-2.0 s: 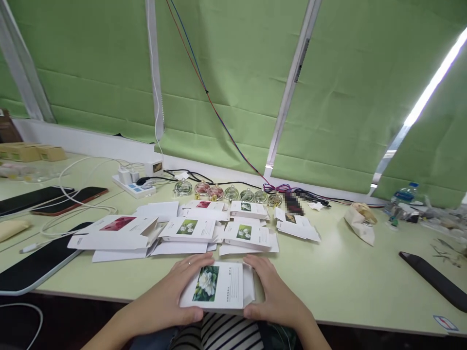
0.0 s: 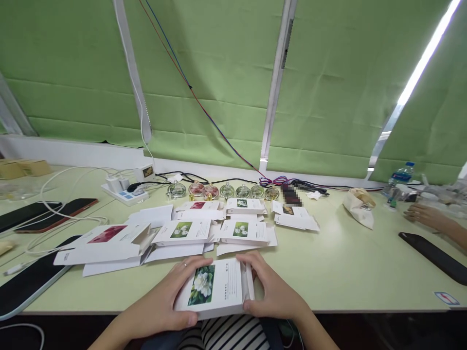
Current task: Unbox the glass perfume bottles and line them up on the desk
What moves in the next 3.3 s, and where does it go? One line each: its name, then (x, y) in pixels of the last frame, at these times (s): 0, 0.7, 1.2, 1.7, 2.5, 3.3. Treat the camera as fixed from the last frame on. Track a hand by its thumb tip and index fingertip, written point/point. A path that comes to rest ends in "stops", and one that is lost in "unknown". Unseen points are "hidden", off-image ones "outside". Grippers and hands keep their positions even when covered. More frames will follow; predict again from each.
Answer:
white perfume box with flower picture: (213, 287) (213, 287) (213, 286) (212, 286) (211, 286) (210, 300)
right hand: (246, 312)/(237, 260) (243, 306)/(237, 260) (242, 301)/(240, 255) (240, 308)/(242, 277) (245, 305)/(240, 277) (238, 335)/(227, 275)

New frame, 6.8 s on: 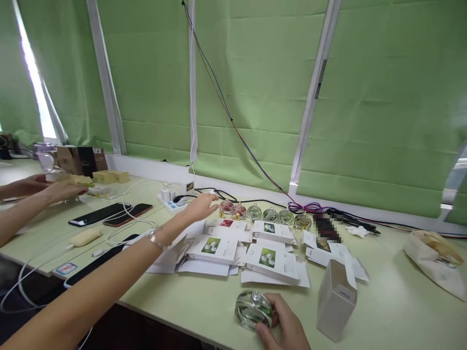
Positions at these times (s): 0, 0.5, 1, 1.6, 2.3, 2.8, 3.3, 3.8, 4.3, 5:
small silver spray nozzle: hidden hidden (228, 192) (255, 276) hidden hidden hidden (248, 268) (252, 277) (259, 288)
silver perfume cap: hidden hidden (208, 212) (208, 212) (217, 231) (225, 247) (225, 283) stops
left hand: (219, 208)/(219, 203) (214, 215)/(212, 212) (230, 196)/(229, 195) (254, 279)/(262, 274) (217, 209)/(208, 215) (228, 238)/(221, 240) (223, 263)/(230, 252) (250, 273)/(249, 264) (254, 277)/(258, 271) (260, 290)/(266, 280)

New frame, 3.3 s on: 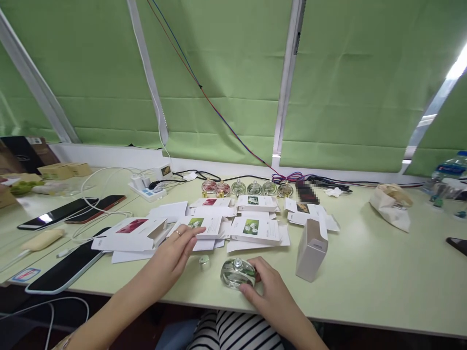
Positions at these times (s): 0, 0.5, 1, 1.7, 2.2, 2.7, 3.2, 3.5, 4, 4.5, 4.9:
small silver spray nozzle: hidden (225, 243) (230, 250) (238, 258) (239, 260) (239, 262) (237, 260) hidden hidden hidden (237, 263)
left hand: (200, 243)/(208, 231) (226, 248)/(227, 238) (231, 250)/(237, 243) (239, 260)/(245, 250) (235, 262)/(241, 251) (236, 263)/(239, 248) (238, 262)/(235, 248) (239, 263)/(236, 255) (239, 265)/(236, 260) (238, 265)/(235, 263) (216, 258)/(220, 250)
right hand: (245, 286)/(241, 272) (245, 286)/(241, 271) (245, 286)/(241, 271) (245, 285)/(241, 272) (245, 286)/(242, 273) (245, 289)/(244, 254) (245, 288)/(235, 256) (242, 289)/(233, 255) (244, 287)/(233, 257) (245, 286)/(232, 259) (243, 287)/(240, 251)

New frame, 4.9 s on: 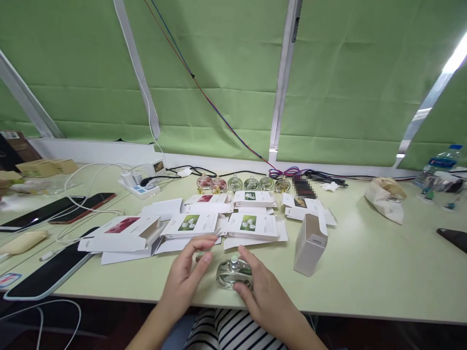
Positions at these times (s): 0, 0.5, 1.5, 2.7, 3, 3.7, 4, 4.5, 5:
white perfume box with flower picture: (310, 245) (310, 245) (310, 245) (304, 236) (307, 235) (309, 238) stops
round pale green glass perfume bottle: (234, 274) (234, 273) (236, 277) (238, 274) (238, 273) (238, 274) (234, 274) (237, 276) (247, 265)
silver perfume cap: (199, 258) (212, 250) (235, 262) (239, 262) (239, 262) (238, 263) (236, 259) (240, 260) (249, 250)
left hand: (212, 256)/(217, 248) (219, 257)/(215, 242) (237, 281)/(239, 252) (238, 283)/(243, 252) (238, 284)/(243, 252) (238, 282)/(243, 251) (238, 287)/(231, 248) unknown
right hand: (241, 284)/(237, 249) (239, 287)/(237, 250) (247, 289)/(236, 251) (293, 240)/(329, 225) (295, 239)/(332, 226) (295, 238)/(340, 225) (301, 240)/(354, 230) (239, 283)/(245, 251) (248, 269)/(255, 247)

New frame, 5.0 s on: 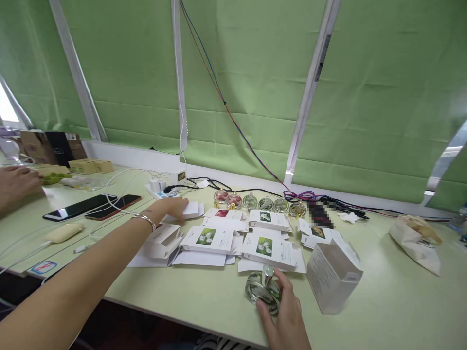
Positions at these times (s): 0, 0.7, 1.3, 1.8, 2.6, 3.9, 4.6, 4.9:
white perfume box with flower picture: (333, 276) (333, 276) (333, 276) (333, 276) (333, 276) (333, 276) (333, 276) (342, 288)
round pale green glass perfume bottle: (263, 292) (273, 280) stops
silver perfume cap: (267, 275) (275, 264) stops
plain white cardboard insert: (185, 209) (224, 315) (226, 323) (224, 331) (224, 326) (262, 263) (321, 218) (337, 223)
left hand: (185, 217)/(188, 206) outside/(231, 282) outside/(236, 292) outside/(234, 298) outside/(238, 292) (270, 298)/(273, 259) (351, 249)/(333, 227) (361, 245)/(353, 240)
right hand: (264, 296)/(273, 272) outside/(243, 288) outside/(241, 285) outside/(242, 288) outside/(239, 280) (247, 326)/(247, 331) (359, 283)/(396, 243) (343, 287)/(343, 235)

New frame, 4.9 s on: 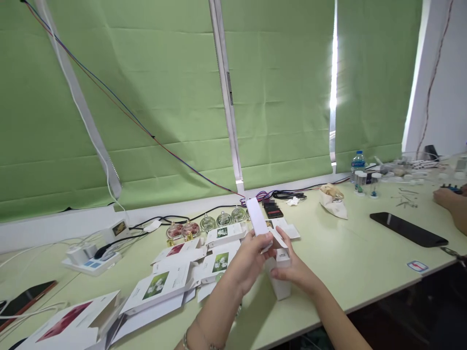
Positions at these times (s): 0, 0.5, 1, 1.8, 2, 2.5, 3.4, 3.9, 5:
white perfume box with flower picture: (280, 272) (285, 275) (284, 280) (284, 280) (284, 281) (284, 281) (283, 267) (277, 266) (276, 262)
round pale green glass perfume bottle: (224, 300) (224, 300) (224, 300) (224, 300) (224, 300) (224, 300) (224, 300) (224, 300) (232, 311)
silver perfume cap: (222, 283) (222, 283) (222, 283) (222, 283) (222, 283) (222, 283) (222, 283) (222, 283) (232, 293)
plain white cardboard insert: (258, 222) (265, 228) (272, 237) (274, 241) (274, 236) (275, 243) (279, 250) (274, 251) (276, 246)
left hand: (271, 233)/(271, 230) (286, 245)/(258, 226) (294, 260)/(270, 234) (291, 242)/(254, 209) (293, 246)/(259, 209) (293, 257)/(262, 213) (290, 265)/(287, 253) (220, 283)/(215, 260) (235, 322)/(232, 296)
right hand: (273, 272)/(276, 226) (274, 276)/(280, 229) (271, 287)/(278, 227) (274, 284)/(279, 227) (273, 283)/(281, 226) (271, 284)/(281, 226) (272, 278)/(282, 228) (291, 266)/(292, 223) (283, 255)/(284, 250)

